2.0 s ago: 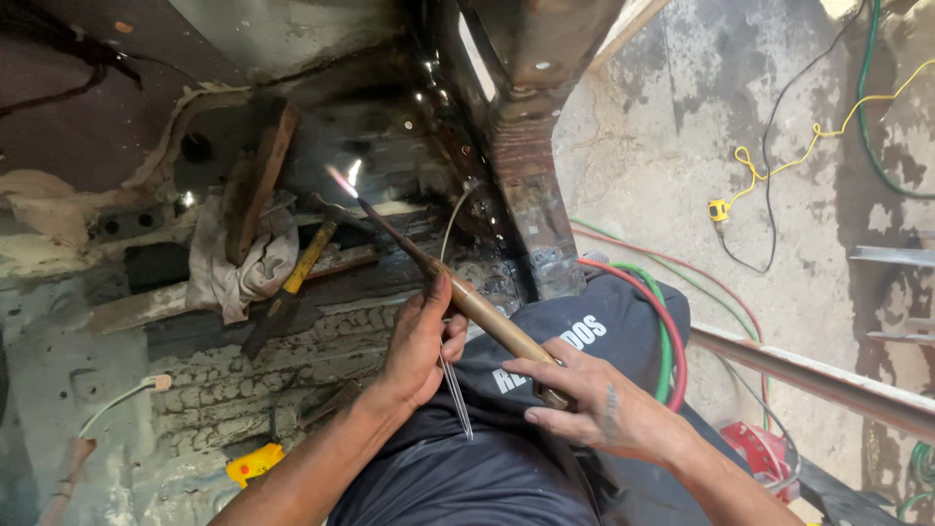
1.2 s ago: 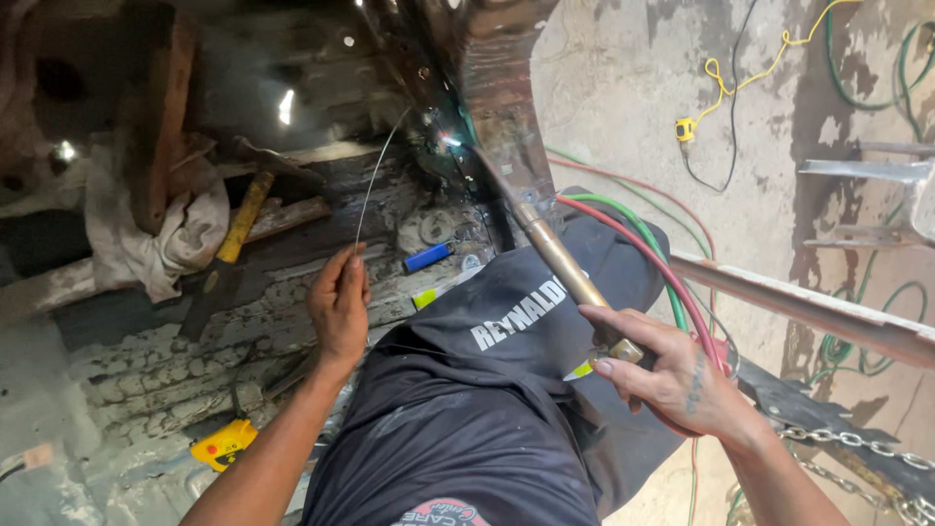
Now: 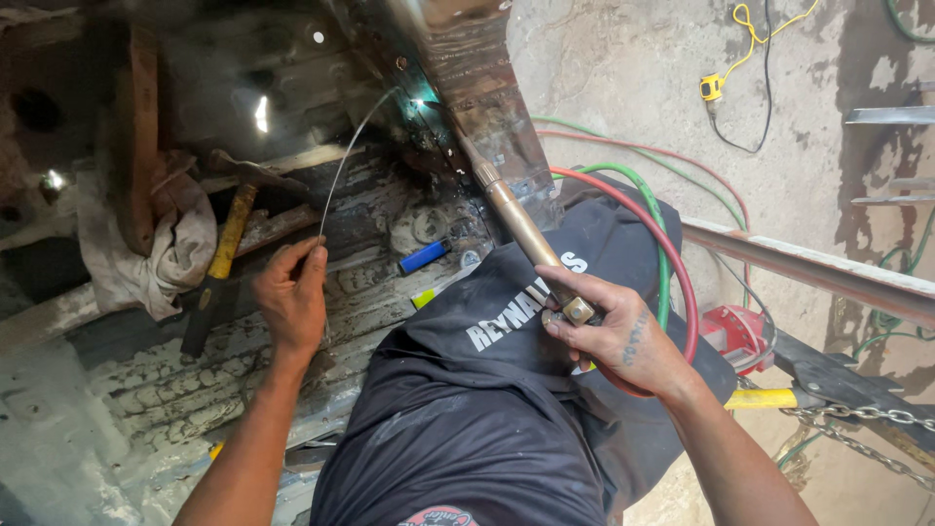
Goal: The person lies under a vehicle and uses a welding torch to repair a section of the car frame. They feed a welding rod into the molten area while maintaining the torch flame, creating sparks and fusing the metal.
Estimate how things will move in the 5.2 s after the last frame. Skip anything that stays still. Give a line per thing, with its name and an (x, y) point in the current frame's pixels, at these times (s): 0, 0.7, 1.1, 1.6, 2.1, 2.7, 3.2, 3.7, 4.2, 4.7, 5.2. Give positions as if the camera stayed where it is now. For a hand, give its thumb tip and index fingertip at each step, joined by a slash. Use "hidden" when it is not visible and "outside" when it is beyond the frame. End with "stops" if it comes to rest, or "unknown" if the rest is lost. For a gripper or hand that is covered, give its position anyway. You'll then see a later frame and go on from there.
left hand: (320, 249)/(323, 239) (311, 238)/(314, 228) (311, 240)/(314, 232) (315, 243)/(321, 234) (334, 251)/(341, 245) stops

